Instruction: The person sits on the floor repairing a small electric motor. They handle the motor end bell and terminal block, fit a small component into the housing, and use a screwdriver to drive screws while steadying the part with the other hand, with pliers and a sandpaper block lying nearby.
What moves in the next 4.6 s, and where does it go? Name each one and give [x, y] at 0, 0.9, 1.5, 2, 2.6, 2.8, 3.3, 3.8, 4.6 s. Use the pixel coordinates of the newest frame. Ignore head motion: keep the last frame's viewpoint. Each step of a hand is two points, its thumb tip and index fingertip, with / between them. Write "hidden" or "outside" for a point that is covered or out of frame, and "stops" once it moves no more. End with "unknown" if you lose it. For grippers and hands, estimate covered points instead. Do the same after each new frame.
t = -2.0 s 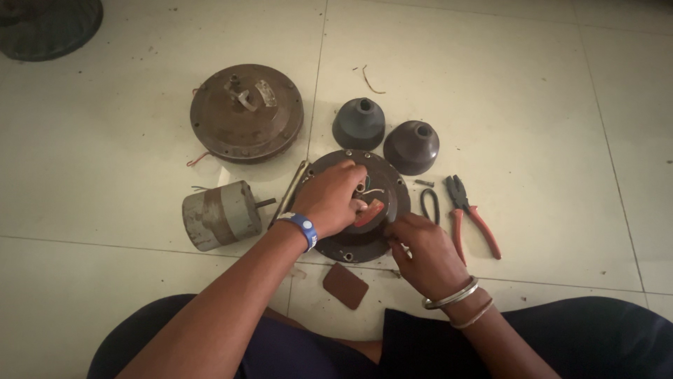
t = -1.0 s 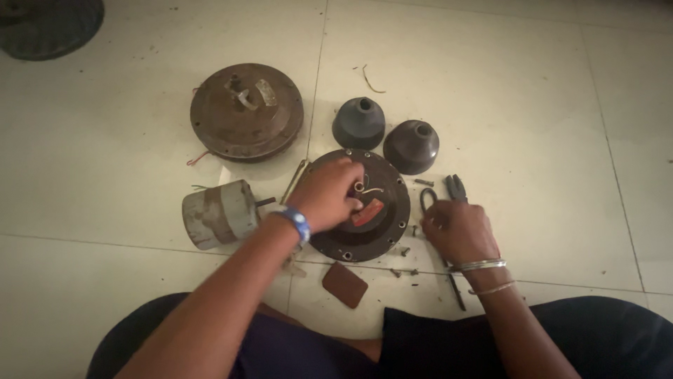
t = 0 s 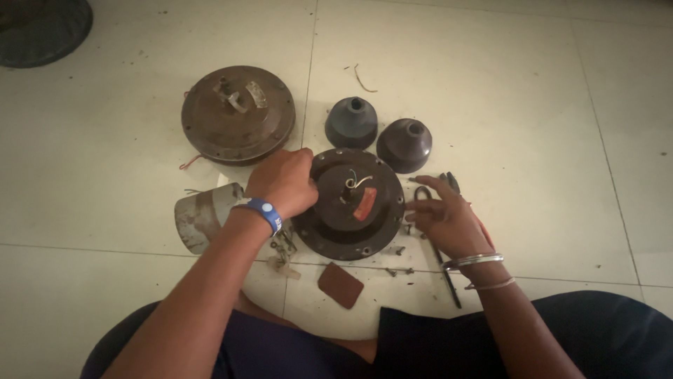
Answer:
black loop-handled screwdriver: [437, 247] [437, 247] [437, 250] [464, 203] [450, 190] [452, 192] [459, 205] [458, 211] [450, 220]
left hand: [307, 181]/[306, 170] [365, 203]/[357, 195] [361, 198]/[355, 195] [361, 199]/[362, 193] [364, 196]/[358, 193] [363, 196]/[358, 192] stops
right hand: [414, 222]/[414, 181] [436, 231]/[437, 219] [440, 238]/[439, 207] [463, 197]/[456, 188] [427, 208]/[432, 196] [429, 209]/[435, 201] [429, 211]/[435, 206] [430, 219]/[434, 212] [423, 232]/[423, 222]

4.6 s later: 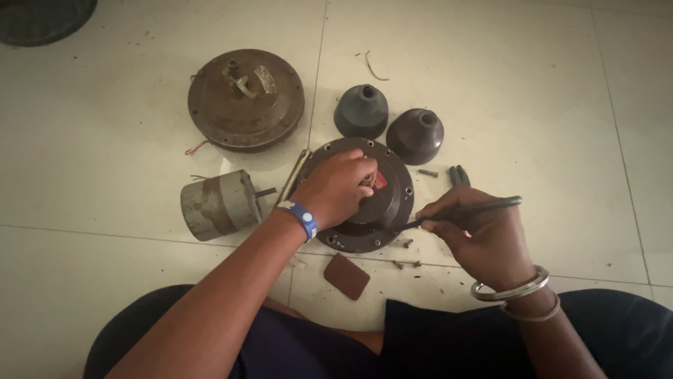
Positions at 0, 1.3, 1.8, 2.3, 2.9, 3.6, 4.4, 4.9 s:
black loop-handled screwdriver: [457, 214] [468, 206] [453, 222] [461, 217] [468, 222] [437, 221] [443, 221] [444, 222]
right hand: [427, 225]/[427, 215] [430, 216]/[431, 208] [419, 231]/[419, 222] [426, 227]/[426, 217] [457, 220]/[461, 217] [419, 237]/[436, 233] [444, 236]/[449, 238] [445, 236]/[451, 236]

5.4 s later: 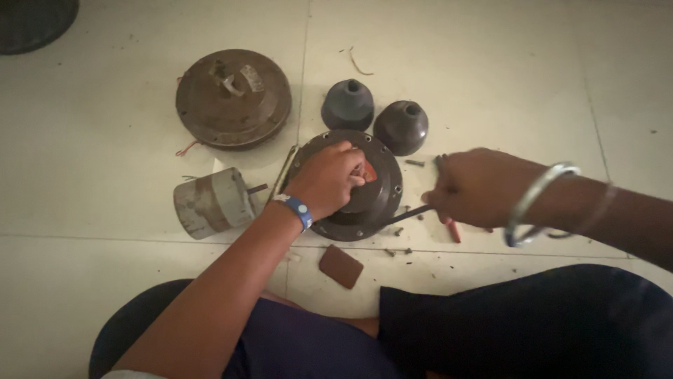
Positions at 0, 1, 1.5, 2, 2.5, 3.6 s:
black loop-handled screwdriver: [437, 203] [432, 209] [428, 211] [431, 189] [461, 223] [439, 211]
right hand: [418, 202]/[456, 235] [419, 215]/[455, 216] [439, 222]/[442, 225] [437, 181]/[444, 180] [460, 224]/[479, 226] [433, 224]/[436, 211]

